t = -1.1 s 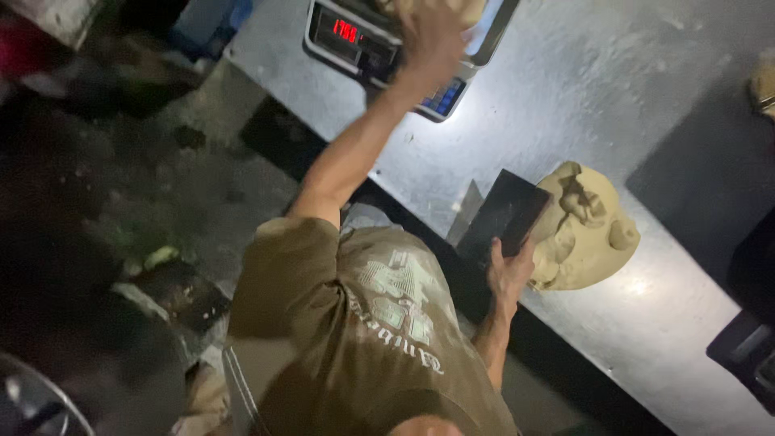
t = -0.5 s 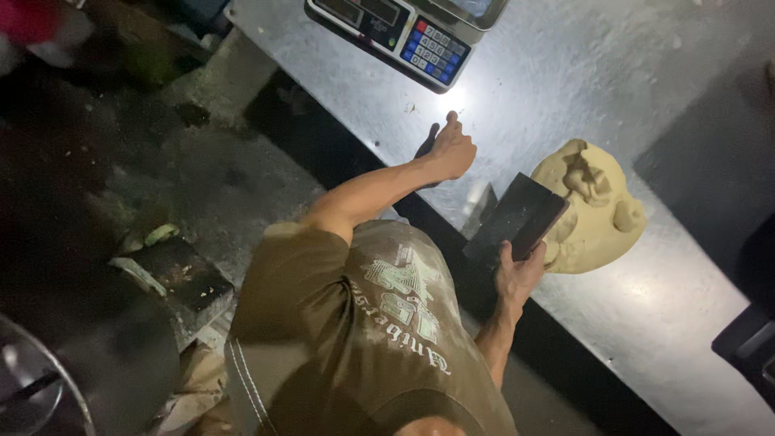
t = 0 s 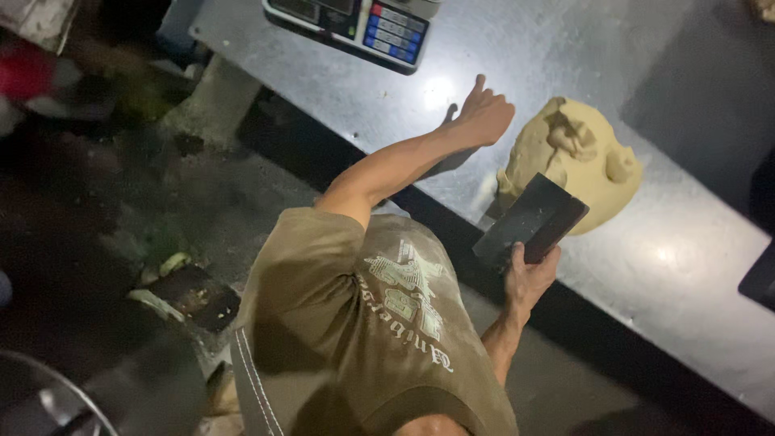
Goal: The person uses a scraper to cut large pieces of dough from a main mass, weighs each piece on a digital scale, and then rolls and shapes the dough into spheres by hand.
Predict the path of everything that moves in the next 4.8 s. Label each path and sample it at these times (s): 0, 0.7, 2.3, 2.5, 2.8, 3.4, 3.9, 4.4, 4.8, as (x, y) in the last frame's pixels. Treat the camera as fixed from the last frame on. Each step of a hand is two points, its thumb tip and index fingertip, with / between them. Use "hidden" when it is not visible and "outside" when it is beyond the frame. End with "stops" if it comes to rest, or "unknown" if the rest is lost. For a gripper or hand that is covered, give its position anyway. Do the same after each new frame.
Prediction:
rectangular metal dough scraper: (530, 223) (532, 239) (498, 128) (484, 118) (477, 127) stops
smooth portion of pale dough: outside outside outside outside outside outside outside (440, 96) (479, 293)
left hand: (492, 120)/(496, 120) (563, 143)/(586, 145) unknown
right hand: (518, 243)/(538, 240) (524, 254)/(552, 249) (485, 138)/(508, 133) (473, 96)/(494, 79) outside outside outside (520, 134)/(558, 117) (521, 359)/(518, 306)

